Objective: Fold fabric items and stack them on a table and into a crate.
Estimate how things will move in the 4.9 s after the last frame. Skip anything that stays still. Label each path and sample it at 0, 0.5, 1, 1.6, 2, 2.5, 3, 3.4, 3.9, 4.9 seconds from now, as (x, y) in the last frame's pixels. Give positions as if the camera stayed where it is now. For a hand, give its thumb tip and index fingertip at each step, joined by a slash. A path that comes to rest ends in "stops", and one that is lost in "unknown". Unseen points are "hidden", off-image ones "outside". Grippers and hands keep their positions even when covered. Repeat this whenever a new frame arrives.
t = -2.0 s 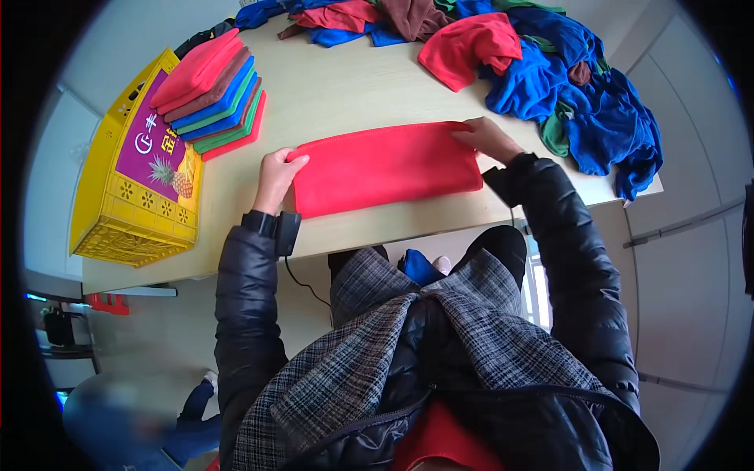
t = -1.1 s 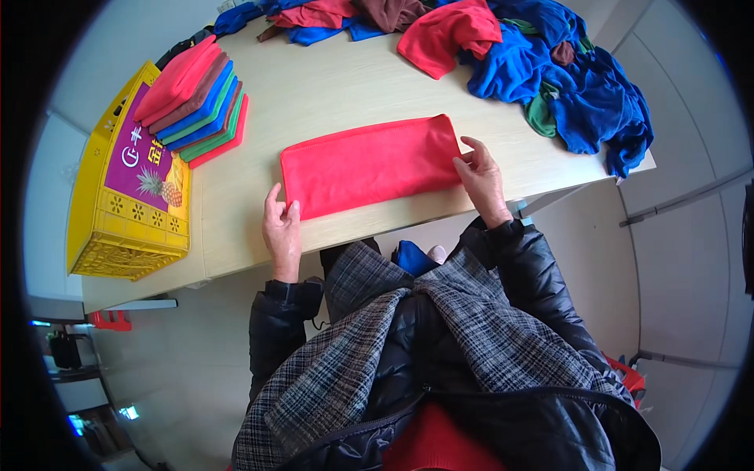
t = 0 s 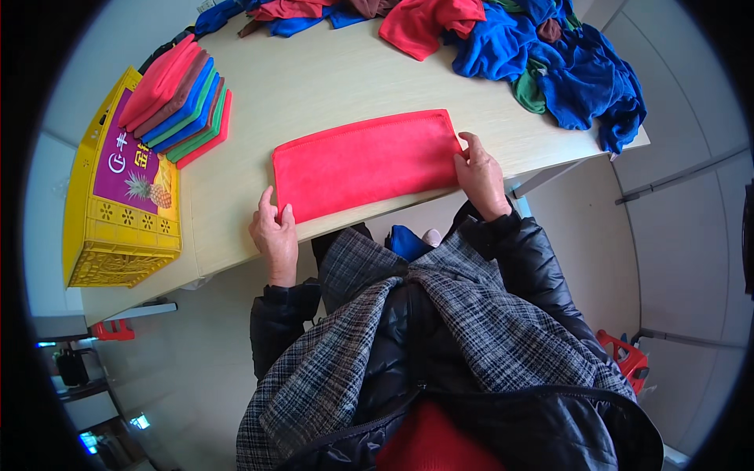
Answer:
left hand: (287, 206)/(270, 187) (289, 207)/(273, 187) (292, 197)/(277, 173) (340, 183)/(323, 153) (329, 180)/(309, 153) (366, 173)/(352, 142) (335, 174)/(319, 147) (358, 181)/(343, 154) (290, 193)/(270, 177) (272, 173)/(276, 161)
right hand: (456, 155)/(462, 136) (452, 143)/(456, 126) (429, 148)/(430, 127) (394, 170)/(402, 138) (435, 145)/(441, 118) (382, 163)/(384, 131) (419, 144)/(426, 114) (389, 168)/(390, 139) (465, 151)/(472, 128) (351, 165)/(356, 131)

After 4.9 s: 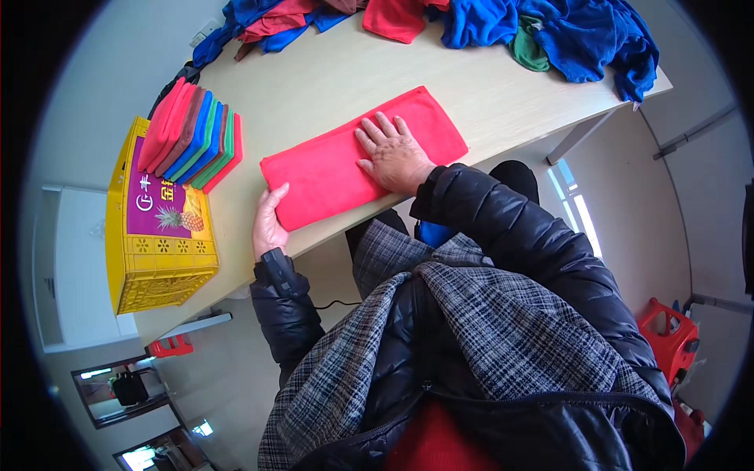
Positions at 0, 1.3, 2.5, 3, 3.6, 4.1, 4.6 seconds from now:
red cloth: (359, 160) (388, 147) (374, 147) stops
left hand: (283, 183)/(286, 171) (353, 145)/(346, 141) (371, 173)/(342, 144) (363, 147)/(336, 126) (375, 189)/(352, 157) (375, 201)/(356, 172) (364, 196)/(359, 171)
right hand: (358, 161)/(359, 127) (384, 223)/(369, 196) (375, 141)/(376, 111) (386, 143)/(383, 114) (386, 142)/(383, 113) (374, 142)/(372, 112) (374, 146)/(374, 116)

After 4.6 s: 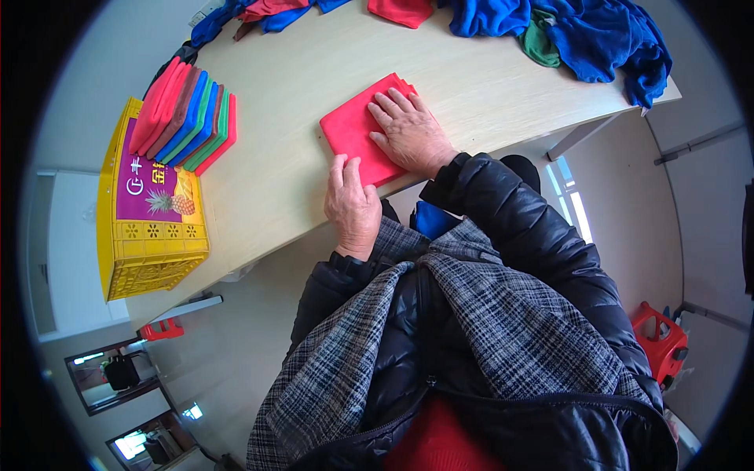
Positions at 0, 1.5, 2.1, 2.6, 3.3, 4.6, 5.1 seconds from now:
left hand: (360, 185)/(355, 159) (378, 146)/(353, 117) (352, 128)/(333, 107) (340, 147)/(321, 126) (368, 125)/(348, 101) (382, 127)/(360, 103) (380, 123)/(356, 99)
right hand: (372, 133)/(373, 102) (373, 120)/(377, 90) (415, 147)/(419, 118) (370, 132)/(369, 98) (368, 129)/(377, 94) (387, 128)/(375, 97) (387, 123)/(376, 94)

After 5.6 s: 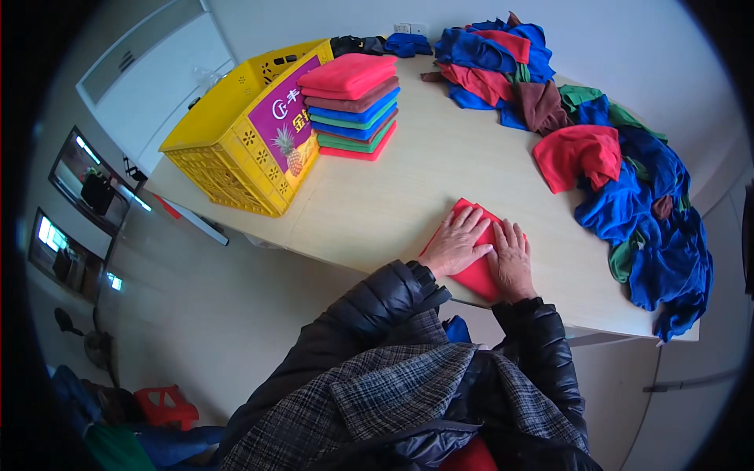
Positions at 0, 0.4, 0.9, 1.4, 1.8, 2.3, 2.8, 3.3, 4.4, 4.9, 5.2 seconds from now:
red cloth: (474, 250) (474, 250) (474, 250) (474, 250) (474, 250) (474, 250) (474, 250) (474, 250) (480, 265) (478, 262) (469, 253)
right hand: (488, 250)/(499, 223) (489, 250)/(499, 225) (485, 254)/(493, 225) (482, 254)/(493, 227) (483, 260)/(493, 232) (475, 261)/(487, 235) (478, 263)/(489, 237) (484, 260)/(499, 234) (474, 269)/(488, 245) (503, 264)/(508, 244) (528, 274)/(527, 264)

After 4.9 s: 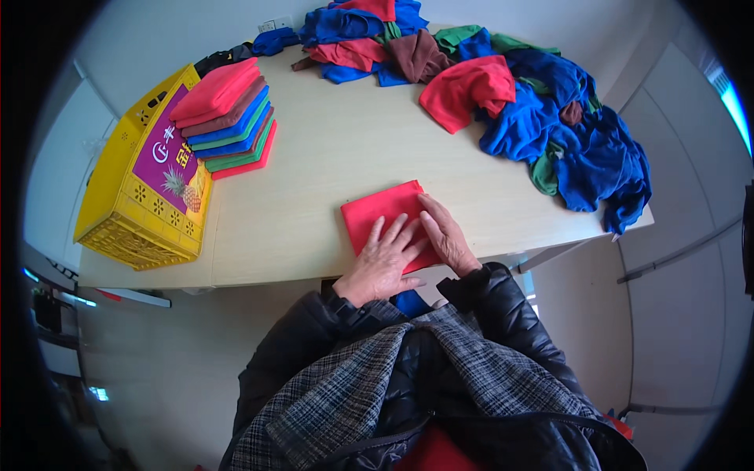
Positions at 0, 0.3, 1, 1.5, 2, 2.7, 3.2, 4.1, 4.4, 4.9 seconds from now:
red cloth: (394, 226) (382, 222) (238, 205) stops
red cloth: (463, 89) (463, 89) (463, 89) (463, 89) (466, 88) (379, 206) (385, 227) (410, 122) (434, 120) (400, 176)
left hand: (418, 269)/(420, 228) (426, 251)/(425, 214) (274, 185)/(254, 173) (336, 246)/(327, 223) (338, 245)/(328, 224) (326, 224)/(324, 213) (395, 187)/(399, 181) (266, 13)/(275, 15) (314, 22)/(320, 25) (286, 178)/(294, 172)
right hand: (421, 218)/(419, 198) (451, 219)/(447, 210) (450, 226)/(447, 217) (505, 126)/(502, 124) (505, 94)/(506, 100) (362, 295)/(362, 287) (375, 314)/(371, 305) (582, 68)/(569, 62) (561, 58)/(550, 55) (450, 245)/(440, 241)

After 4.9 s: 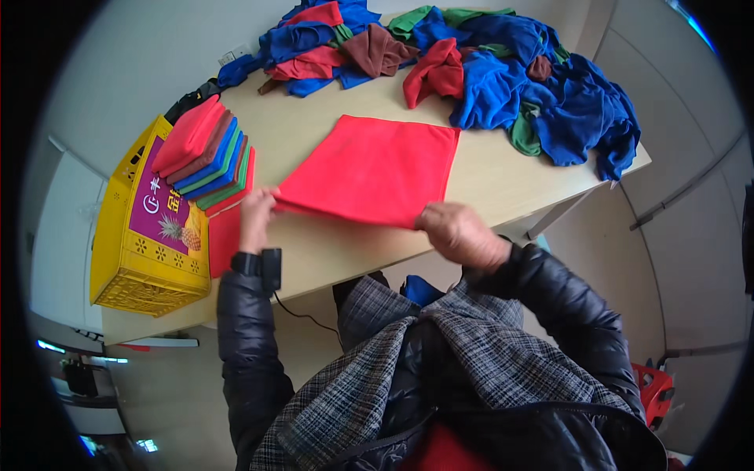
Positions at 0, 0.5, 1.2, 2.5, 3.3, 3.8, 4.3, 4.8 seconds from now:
red cloth: (377, 172) (373, 195) (357, 205) (358, 210) (360, 210) (344, 202) (355, 197) (345, 139)
left hand: (271, 199)/(278, 191) (352, 256)/(347, 239) (338, 277)/(334, 270) (325, 286)/(320, 281) (319, 285)/(314, 281) (274, 258)/(269, 255) (207, 163)/(209, 155) (260, 204)/(256, 198)
right hand: (435, 228)/(423, 226) (412, 265)/(408, 261) (446, 198)/(440, 191) (454, 191)/(449, 189) (469, 208)/(463, 203) (458, 180)/(455, 177) (449, 69)/(447, 61) (461, 128)/(463, 120)

